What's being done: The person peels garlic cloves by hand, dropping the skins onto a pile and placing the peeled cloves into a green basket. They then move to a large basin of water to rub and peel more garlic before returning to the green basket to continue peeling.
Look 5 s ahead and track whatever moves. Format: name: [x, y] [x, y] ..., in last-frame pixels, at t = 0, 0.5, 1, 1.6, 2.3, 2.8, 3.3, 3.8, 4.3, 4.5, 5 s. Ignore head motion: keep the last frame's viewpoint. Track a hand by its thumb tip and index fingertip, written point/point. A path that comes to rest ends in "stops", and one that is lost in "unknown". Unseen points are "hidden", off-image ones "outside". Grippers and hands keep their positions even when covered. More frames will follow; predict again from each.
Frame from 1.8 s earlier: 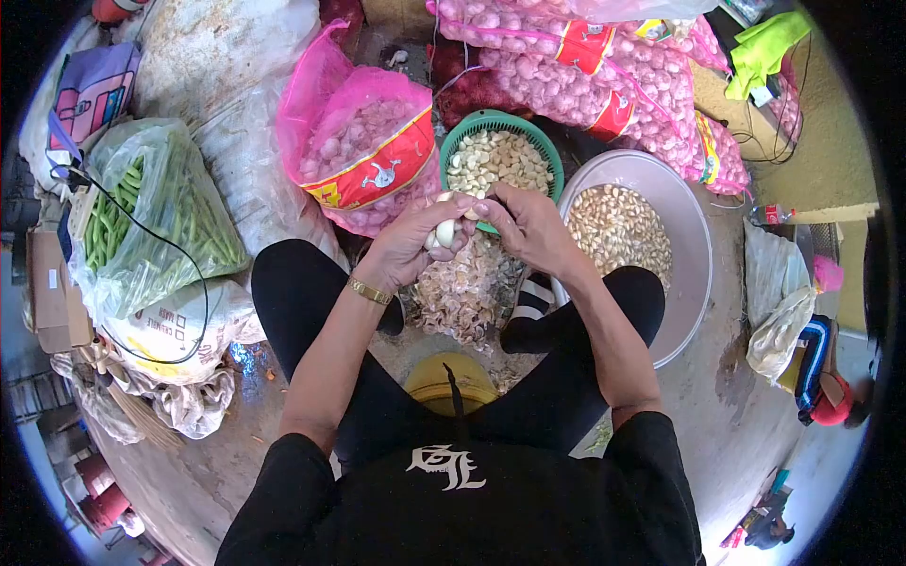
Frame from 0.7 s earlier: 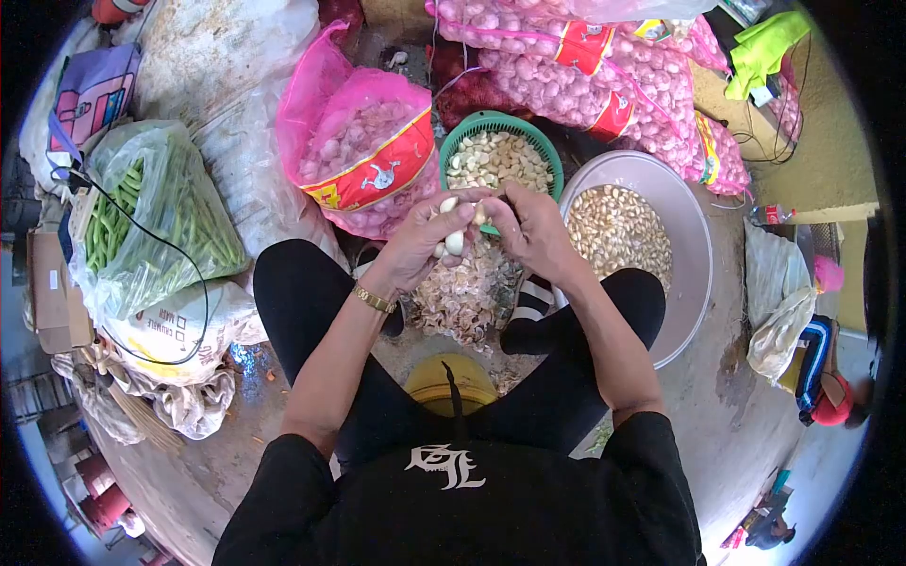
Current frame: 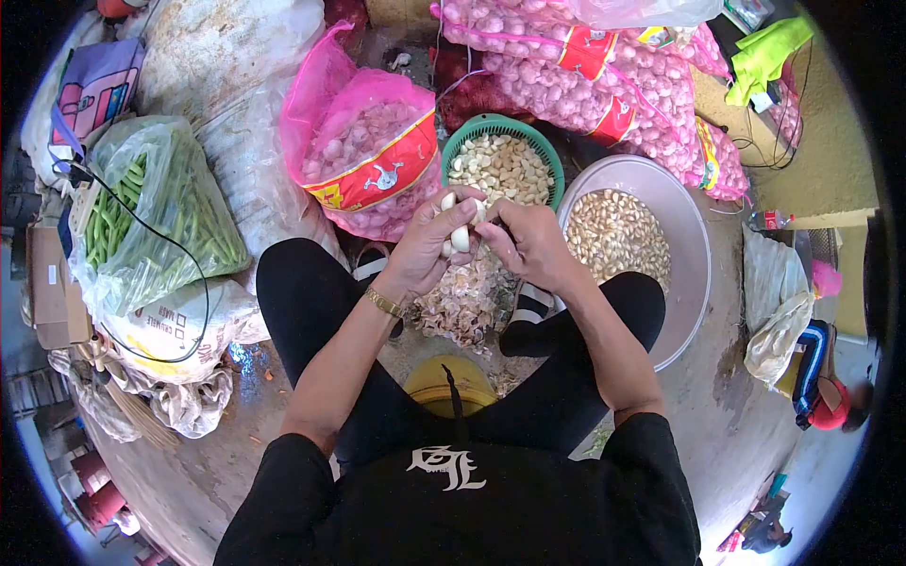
small knife with yellow handle: [501, 224] [536, 258] [521, 218] [524, 227] [520, 230] [518, 231] [528, 240] [532, 227] [497, 253] [506, 227] [525, 217]
handful of garlic cloves: [456, 235] [432, 219] [441, 213] [442, 207] [442, 205] [439, 207] [428, 204] [426, 214] [413, 215] [425, 217] [435, 218]
garlic clove: [478, 212] [453, 184] [466, 195] [475, 191] [473, 196] [470, 198] [482, 197] hidden hidden hidden hidden
garlic clove: hidden hidden hidden hidden hidden hidden hidden hidden hidden [434, 207] [485, 190]
left hand: [466, 201]/[478, 198] [436, 177]/[456, 163] [461, 201]/[469, 181] [464, 196]/[469, 189] [459, 193]/[463, 193] [457, 192]/[461, 194] [445, 189]/[451, 193] [447, 201]/[449, 204] [413, 171]/[432, 182] [428, 173]/[447, 185] [436, 176]/[460, 189]
right hand: [478, 232]/[489, 225] [469, 262]/[491, 248] [482, 204]/[478, 193] [480, 200]/[479, 202] [478, 201]/[478, 198] [483, 198]/[475, 189] [489, 191]/[482, 193] [492, 193]/[499, 175] [474, 268]/[470, 251] [458, 234]/[462, 220] [486, 203]/[485, 199]

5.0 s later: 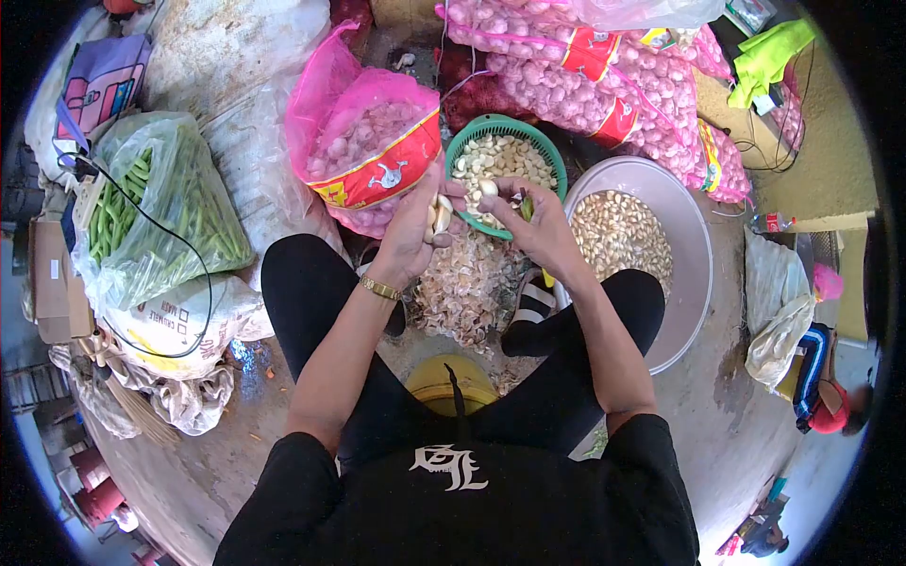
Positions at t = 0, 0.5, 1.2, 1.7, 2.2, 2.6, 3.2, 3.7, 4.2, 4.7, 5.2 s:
small knife with yellow handle: [528, 215] [531, 217] [530, 220] [518, 195] [523, 192] [524, 194] [534, 227] [528, 211] [522, 249] [526, 244] [537, 217]
handful of garlic cloves: [439, 215] [452, 236] [446, 226] [455, 228] [465, 233] [471, 235] [466, 236] [462, 243] [449, 221] [432, 222] [441, 203]
garlic clove: [488, 188] [487, 208] [477, 187] [483, 195] [490, 193] [493, 198] [483, 198] [490, 215] [465, 181] [454, 188] [479, 180]
left hand: [441, 174]/[464, 187] [473, 202]/[488, 200] [458, 186]/[479, 182] [468, 188]/[485, 182] [482, 194]/[487, 195] [491, 197]/[498, 189] [472, 191]/[480, 180] [473, 201]/[494, 194] [452, 175]/[468, 170] [436, 180]/[461, 169] [472, 190]/[479, 163]
right hand: [489, 200]/[489, 196] [494, 217]/[498, 200] [508, 179]/[508, 186] [494, 195]/[506, 189] [500, 192]/[512, 198] [503, 193]/[517, 194] [486, 228]/[498, 212] [506, 206]/[511, 210] [492, 254]/[504, 244] [482, 252]/[499, 234] [493, 190]/[488, 175]

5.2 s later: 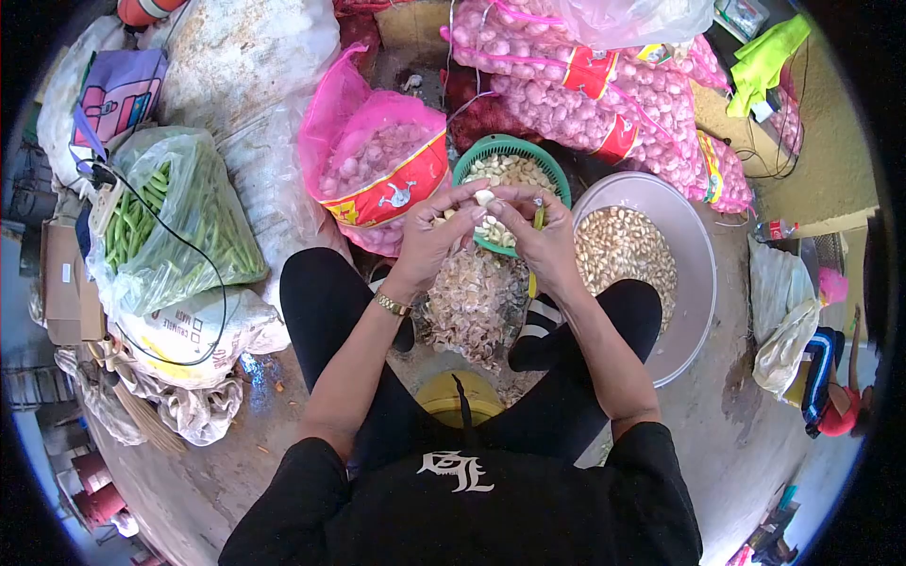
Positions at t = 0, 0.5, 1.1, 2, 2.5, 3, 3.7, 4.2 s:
small knife with yellow handle: [538, 232] [535, 219] [529, 215] [535, 229] [527, 222] [531, 248] [546, 225] [521, 225]
handful of garlic cloves: [447, 221] [454, 221] [445, 213] [455, 233] [455, 229] [462, 222] [492, 213] [485, 222]
garlic clove: [483, 198] [480, 186] [484, 194] [486, 198] [474, 183] [482, 177] hidden hidden
left hand: [476, 208]/[483, 183] [475, 197]/[479, 177] [475, 205]/[482, 183] [475, 202]/[487, 185] [465, 192]/[473, 193] [467, 180]/[474, 185] [491, 169]/[510, 187] [489, 179]/[492, 200]
right hand: [496, 208]/[492, 194] [494, 201]/[494, 191] [496, 197]/[497, 195] [495, 201]/[492, 195] [489, 209]/[491, 206] [504, 256]/[511, 250] [510, 226]/[522, 211] [502, 233]/[509, 223]

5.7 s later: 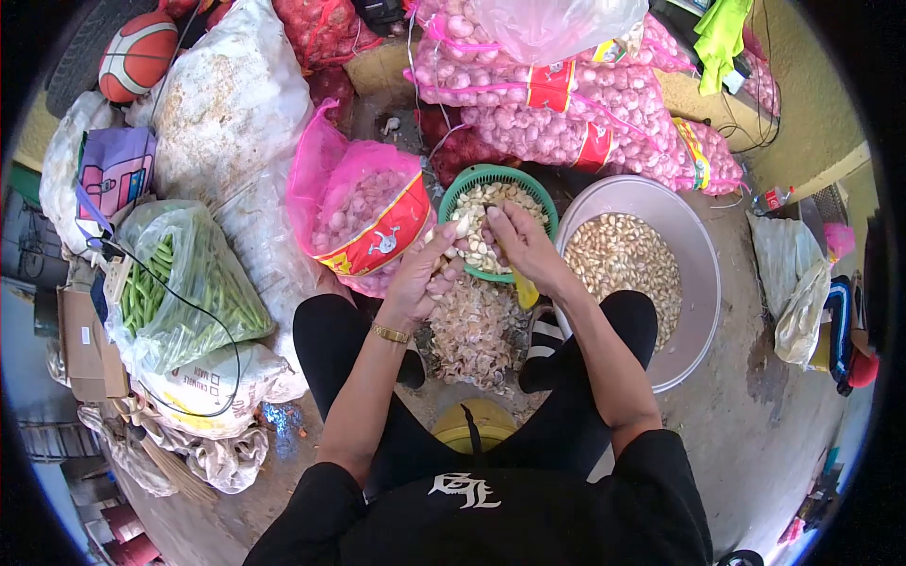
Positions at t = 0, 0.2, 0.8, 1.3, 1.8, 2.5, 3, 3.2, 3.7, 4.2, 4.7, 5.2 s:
small knife with yellow handle: [517, 269] [506, 243] [505, 240] [487, 243] [491, 246] [511, 255] [517, 284] [496, 261] [501, 241] [473, 270] [505, 247] [511, 256]
handful of garlic cloves: [439, 252] [441, 255] [448, 263] [450, 263] [444, 262] [439, 258] [416, 250] [412, 248] [423, 236] [424, 245] [424, 253] [439, 265]
garlic clove: [463, 225] [465, 231] [472, 232] [464, 240] [463, 231] [456, 236] [431, 224] [440, 231] [460, 223] hidden hidden hidden
garlic clove: hidden hidden hidden hidden hidden hidden hidden hidden hidden [432, 266] [452, 238] [456, 229]
left hand: [444, 225]/[458, 230] [446, 229]/[462, 236] [456, 231]/[469, 238] [445, 227]/[460, 233] [445, 229]/[461, 224] [446, 234]/[457, 233] [418, 227]/[434, 216] [430, 233]/[437, 226] [445, 228]/[453, 230] [402, 216]/[423, 215] [408, 215]/[432, 224] [443, 227]/[462, 228]
right hand: [493, 210]/[487, 229] [477, 225]/[480, 228] [473, 233]/[480, 234] [461, 249]/[479, 237] [468, 247]/[484, 235] [471, 261]/[482, 245] [471, 303]/[468, 281] [456, 260]/[462, 235] [466, 233]/[464, 221] [439, 276]/[441, 259] [462, 244]/[466, 237] [474, 229]/[482, 212]

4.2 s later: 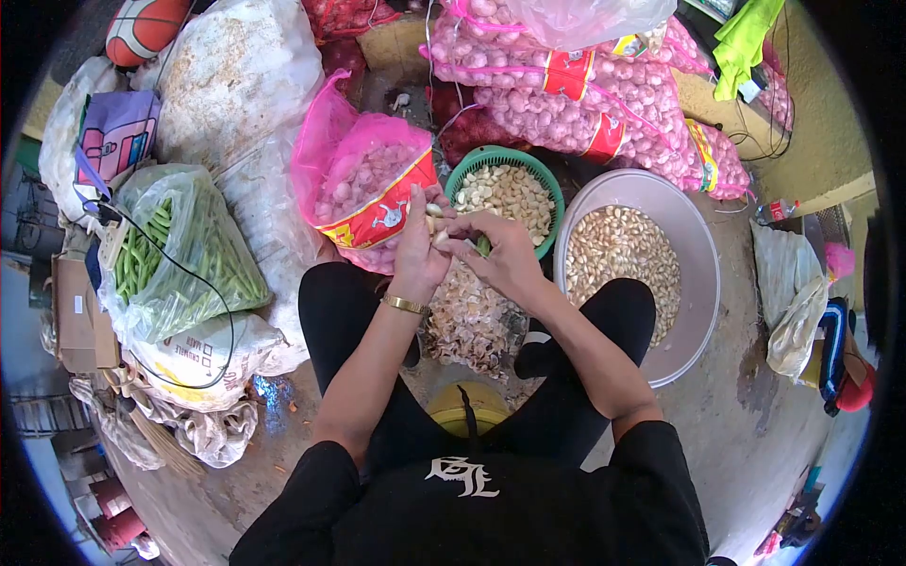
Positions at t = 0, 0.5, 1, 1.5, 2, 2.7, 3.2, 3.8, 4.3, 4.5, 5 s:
small knife with yellow handle: [484, 248] [518, 227] [523, 236] [509, 223] [530, 233] [530, 232] [539, 223] [537, 251] [525, 215] [527, 212] [521, 217]
handful of garlic cloves: [433, 219] [433, 228] [449, 240] [452, 243] [449, 245] [454, 244] [469, 252] [445, 235] [444, 225] [443, 225] [440, 239]
garlic clove: [442, 241] [464, 213] [468, 205] [478, 221] [475, 229] [476, 225] [484, 210] [457, 196] [477, 205] [476, 205] [464, 195]
left hand: [413, 188]/[435, 189] [420, 188]/[443, 198] [455, 201]/[474, 204] [465, 213]/[475, 225] [470, 218]/[473, 231] [469, 215]/[474, 225] [482, 218]/[497, 210] [450, 200]/[465, 186] [474, 214]/[478, 196] [473, 213]/[476, 194] [451, 199]/[464, 196]
right hand: [449, 251]/[452, 233] [475, 220]/[479, 213] [487, 206]/[496, 189] [484, 231]/[504, 216] [484, 242]/[501, 221] [482, 241]/[500, 228] [494, 215]/[508, 213] [494, 264]/[497, 250] [488, 204]/[490, 197] [491, 195]/[489, 196] [485, 206]/[484, 201]

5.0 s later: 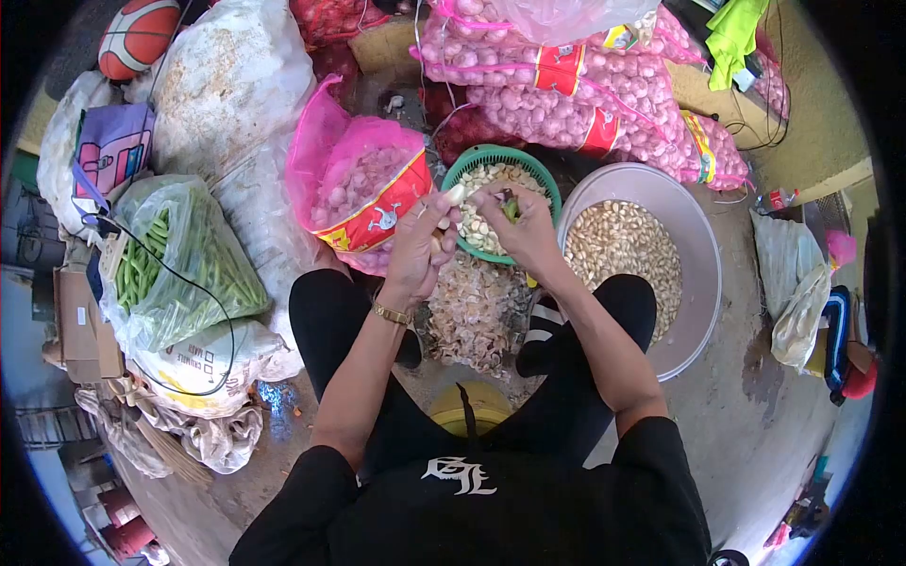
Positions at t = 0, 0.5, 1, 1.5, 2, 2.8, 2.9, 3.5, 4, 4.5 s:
small knife with yellow handle: [512, 215] [516, 241] [519, 240] [519, 238] [520, 238] [519, 237] [519, 237] [515, 225] [518, 228] [500, 220]
handful of garlic cloves: [432, 241] [425, 224] [423, 221] [422, 222] [424, 221] [431, 225] [432, 225] [434, 224] [409, 215] [430, 227]
garlic clove: [454, 195] [456, 196] [458, 198] [460, 200] [463, 196] [470, 202] [471, 202] [465, 200] [469, 203] [461, 212]
left hand: [441, 200]/[455, 196] [443, 204]/[451, 194] [448, 206]/[454, 196] [450, 208]/[455, 199] [454, 208]/[458, 198] [459, 215]/[463, 204] [460, 217]/[464, 204] [455, 210]/[456, 205] [434, 200]/[437, 198] [452, 216]/[457, 213]

